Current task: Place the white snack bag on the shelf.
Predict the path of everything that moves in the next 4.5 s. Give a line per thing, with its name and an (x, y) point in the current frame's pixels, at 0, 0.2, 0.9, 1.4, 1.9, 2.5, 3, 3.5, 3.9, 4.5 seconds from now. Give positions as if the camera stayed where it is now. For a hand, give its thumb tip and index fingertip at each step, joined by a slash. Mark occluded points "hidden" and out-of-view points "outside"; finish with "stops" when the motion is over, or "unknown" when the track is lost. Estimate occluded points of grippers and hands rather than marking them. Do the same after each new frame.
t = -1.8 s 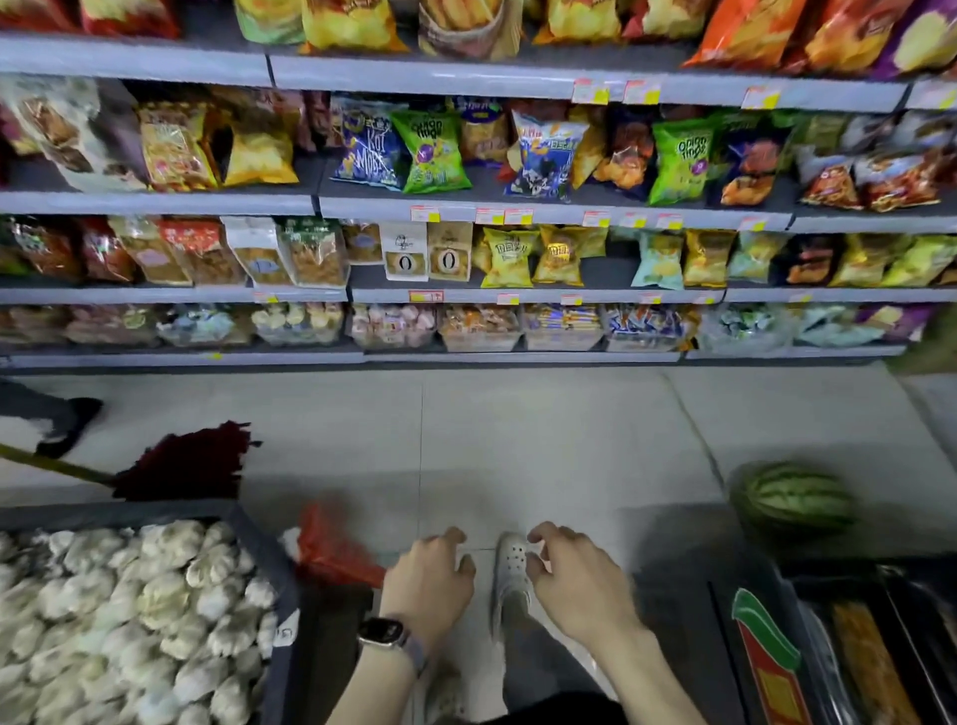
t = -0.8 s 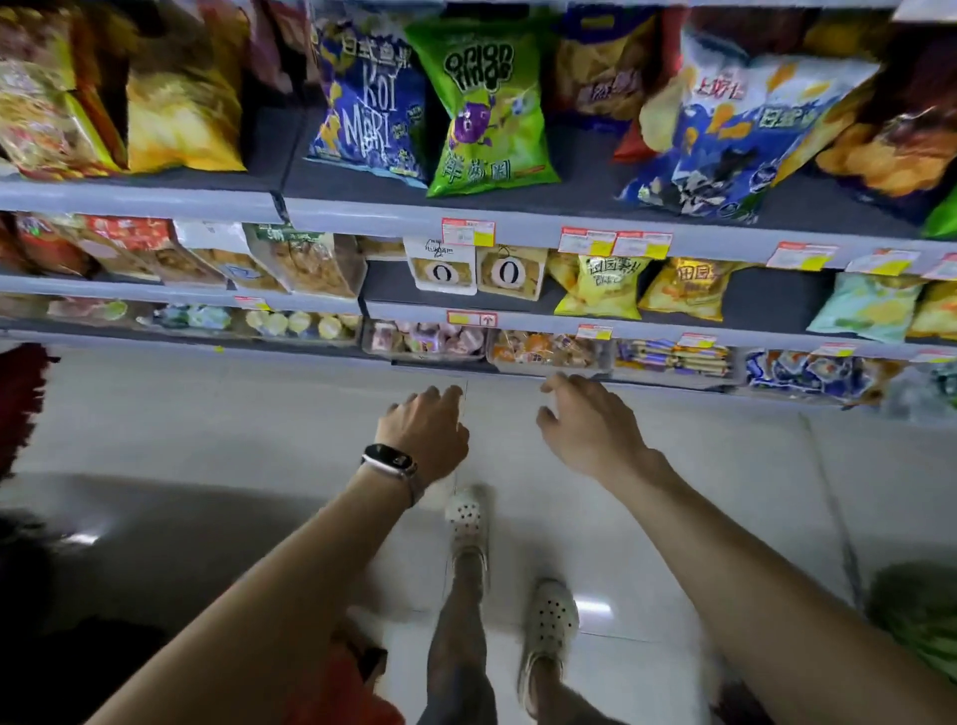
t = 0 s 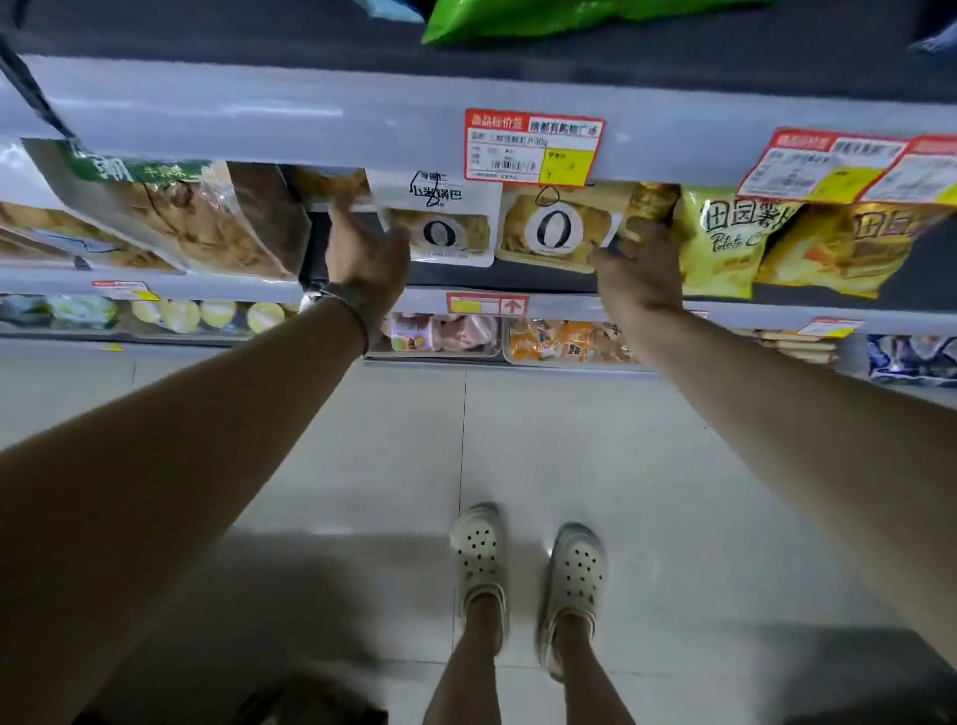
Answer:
white millet crisp pouch: (437, 214) (437, 211) (358, 227) (322, 273) (459, 267) (598, 232) (584, 225) (573, 228) (562, 228) (559, 220)
tan millet crisp pouch: (558, 224) (558, 218) (550, 221) (441, 210) (430, 224) stops
left hand: (403, 224)/(366, 203) (418, 212)/(396, 187) (312, 241)/(310, 244) (283, 294)/(283, 295) (394, 291)/(399, 294) (529, 230)/(527, 230) (529, 243)/(519, 227) (551, 297)/(518, 228) (534, 313)/(522, 252) (701, 330)/(676, 260)
right hand: (593, 243)/(613, 227) (592, 205)/(598, 217) (589, 236)/(607, 241) (480, 229)/(490, 233) (530, 327)/(528, 302) (649, 280)/(631, 262) (610, 270)/(634, 235) (589, 286)/(616, 246) (584, 291)/(602, 245) (851, 350)/(842, 315)

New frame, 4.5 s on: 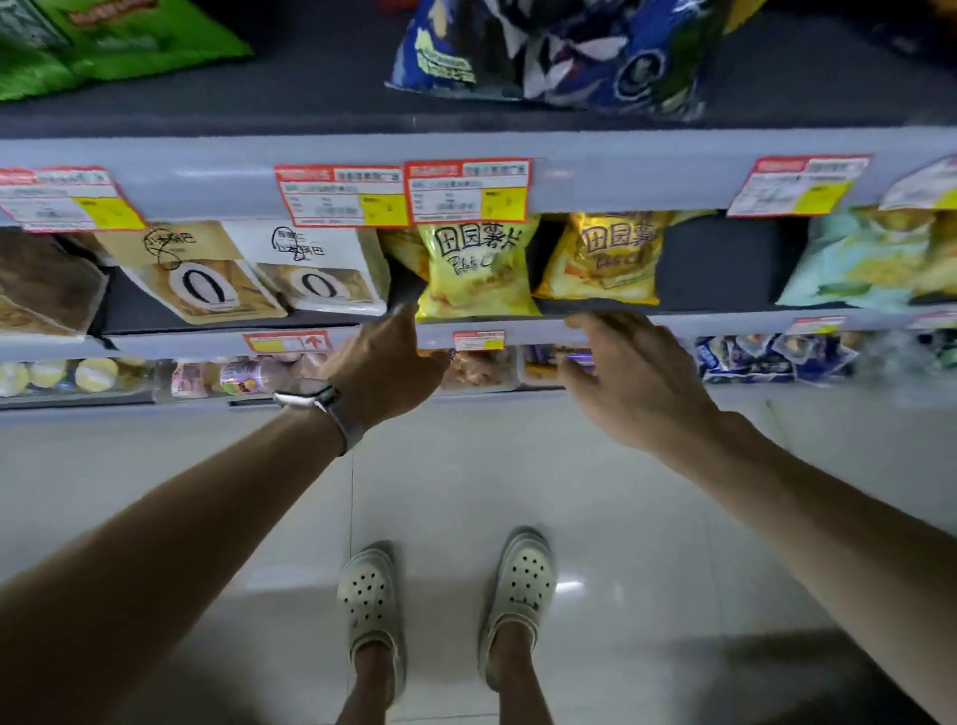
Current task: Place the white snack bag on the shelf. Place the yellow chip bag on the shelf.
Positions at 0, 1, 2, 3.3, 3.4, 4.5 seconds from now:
lime-yellow chip bag: (476, 266) (488, 256) (367, 346) (610, 242) (615, 242) (603, 268)
golden yellow chip bag: (606, 257) (616, 245) (478, 243) (448, 262) stops
left hand: (442, 351)/(424, 286) (504, 272)/(435, 242) (390, 378)/(327, 349) (638, 269)/(580, 245) (634, 276)/(583, 248) (607, 360)/(592, 343)
right hand: (565, 358)/(573, 325) (591, 231)/(643, 225) (444, 266)/(518, 237) (639, 270)/(646, 252) (639, 273)/(646, 256) (691, 338)/(698, 303)

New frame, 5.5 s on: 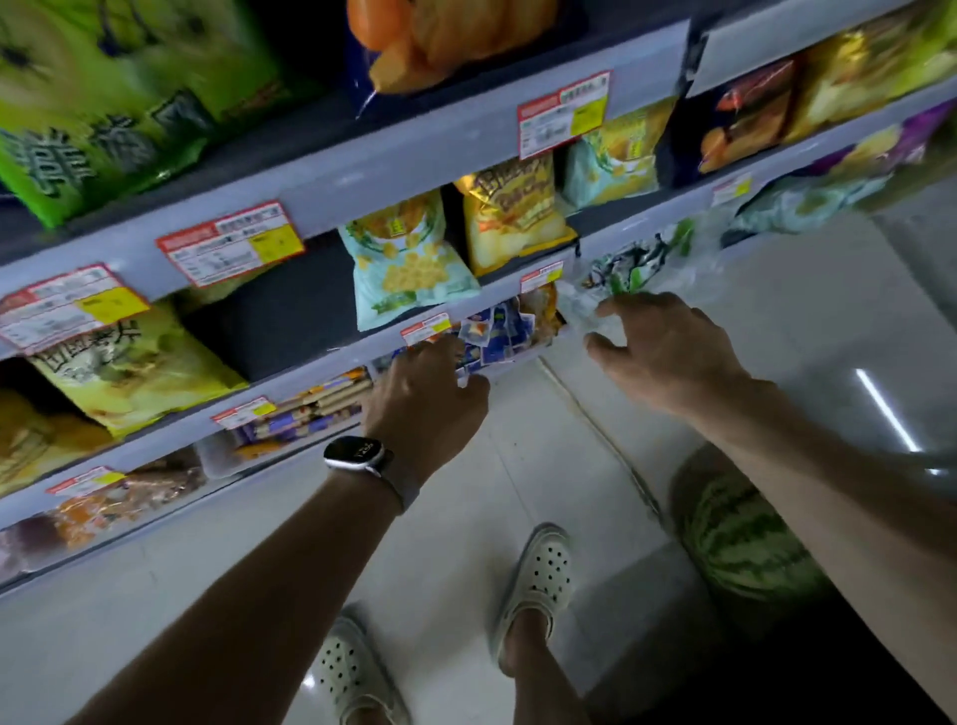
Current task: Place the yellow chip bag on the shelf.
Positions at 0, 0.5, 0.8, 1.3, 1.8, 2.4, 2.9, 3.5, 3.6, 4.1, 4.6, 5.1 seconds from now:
golden yellow chip bag: (511, 209) (511, 209) (512, 193) (534, 201) (528, 208) (508, 227) (443, 322) (535, 281) (562, 265) (655, 158) (637, 155) (640, 159)
light teal corn snack bag: (616, 154) (616, 154) (611, 144) (620, 151) (624, 154) (613, 164) (516, 205) stops
left hand: (474, 370)/(467, 347) (537, 235)/(484, 210) (554, 194)/(485, 193) (567, 190)/(497, 196) (564, 209)/(481, 199) (560, 250)/(484, 235) (486, 346)/(415, 333) (560, 319)/(495, 297) (594, 298)/(528, 283) (670, 185)/(635, 183) (654, 205)/(621, 162) (667, 208)/(603, 176)
right hand: (586, 333)/(601, 311) (602, 191)/(658, 155) (589, 167)/(647, 124) (602, 182)/(639, 158) (599, 187)/(641, 157) (617, 188)/(632, 152) (514, 233)/(531, 196) (593, 226)/(585, 242) (623, 222)/(602, 248) (682, 189)/(679, 165) (654, 180)/(661, 138) (667, 186)/(664, 147)

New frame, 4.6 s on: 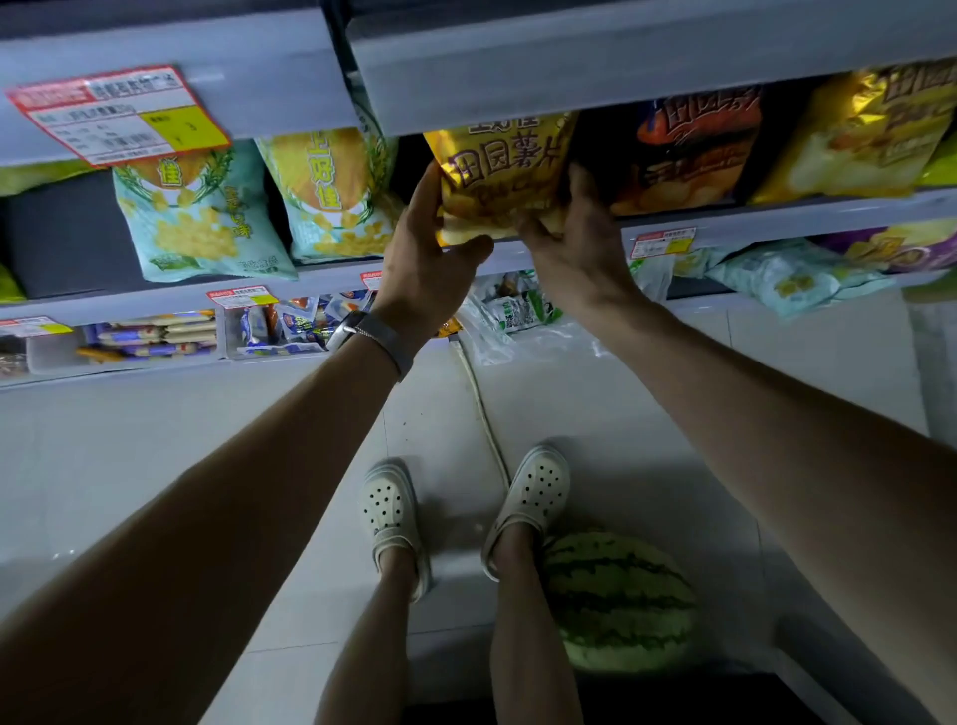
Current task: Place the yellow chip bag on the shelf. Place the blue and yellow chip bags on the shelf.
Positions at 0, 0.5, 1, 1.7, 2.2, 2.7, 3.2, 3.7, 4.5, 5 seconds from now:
blue and orange flame chip bag: (688, 149) (688, 149) (688, 149) (688, 149) (691, 134) (715, 131) (622, 225) (529, 257) (782, 203) (922, 91)
golden yellow chip bag: (860, 135) (860, 135) (860, 135) (860, 135) (865, 119) (859, 112) (827, 121) (669, 127) stops
left hand: (486, 247)/(473, 176) (499, 258)/(459, 185) (505, 303)/(506, 266) (671, 265)/(632, 182) (737, 175)/(641, 125) (774, 142)/(665, 121) (673, 278)/(590, 247) (576, 310)/(501, 278) (819, 256)/(725, 212) (943, 124)/(843, 86)
right hand: (517, 211)/(557, 155) (527, 224)/(559, 168) (572, 277)/(596, 228) (831, 257)/(873, 220) (854, 138)/(950, 105) (835, 131)/(860, 129) (782, 165)/(847, 128) (632, 166)/(700, 129) (844, 214)/(843, 182) (922, 189)/(927, 137)

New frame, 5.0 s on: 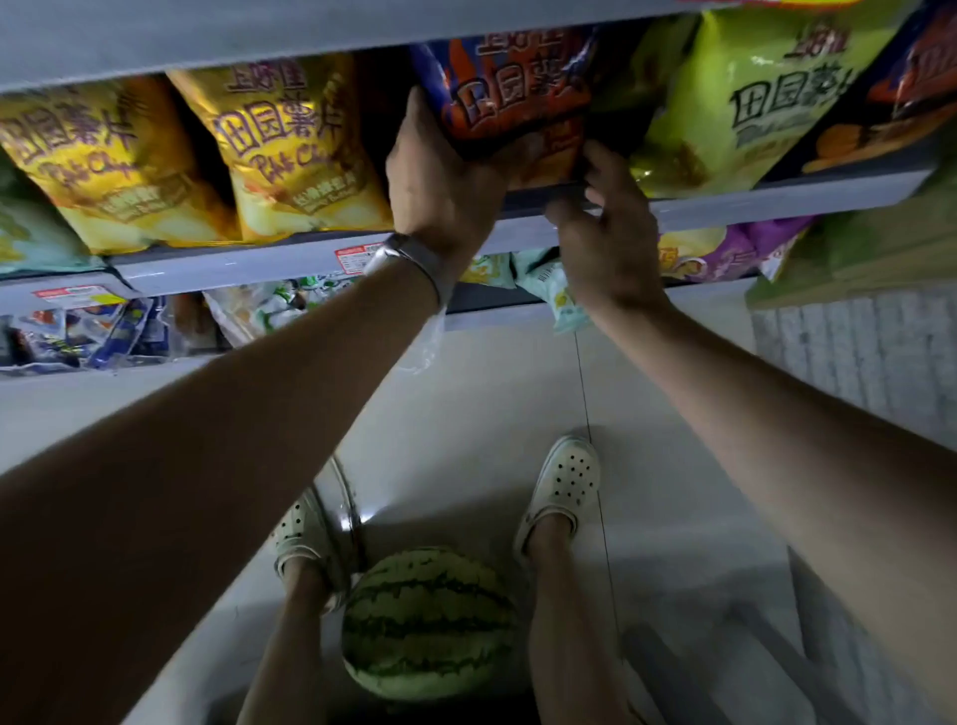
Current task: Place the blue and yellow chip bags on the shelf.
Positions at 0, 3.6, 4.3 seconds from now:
blue and orange flame chip bag: (511, 102) (504, 138) (504, 138)
lime-yellow chip bag: (763, 102) (676, 257) outside
left hand: (538, 137)/(460, 95) (673, 294)/(612, 222) outside/(896, 98)
right hand: (555, 205)/(571, 150) (781, 181)/(795, 146) outside

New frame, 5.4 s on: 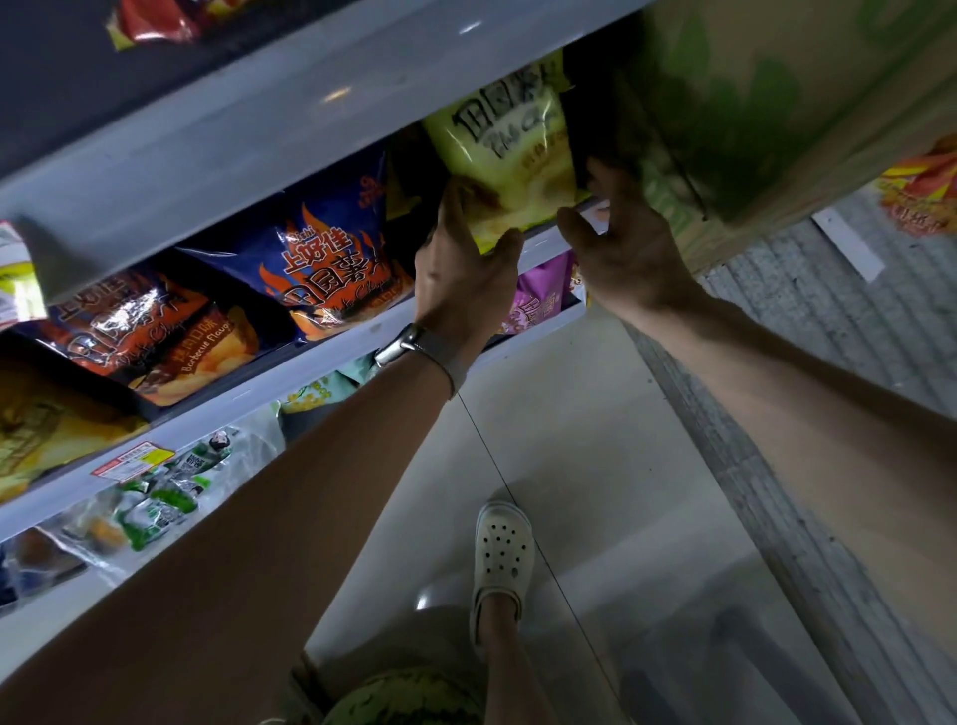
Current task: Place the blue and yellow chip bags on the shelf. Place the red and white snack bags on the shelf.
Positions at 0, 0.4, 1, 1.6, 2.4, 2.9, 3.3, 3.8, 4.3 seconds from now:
lime-yellow chip bag: (505, 149) (505, 198) stops
left hand: (507, 234)/(472, 192) (468, 352)/(470, 296) unknown
right hand: (562, 213)/(587, 165) (534, 322)/(556, 295) unknown

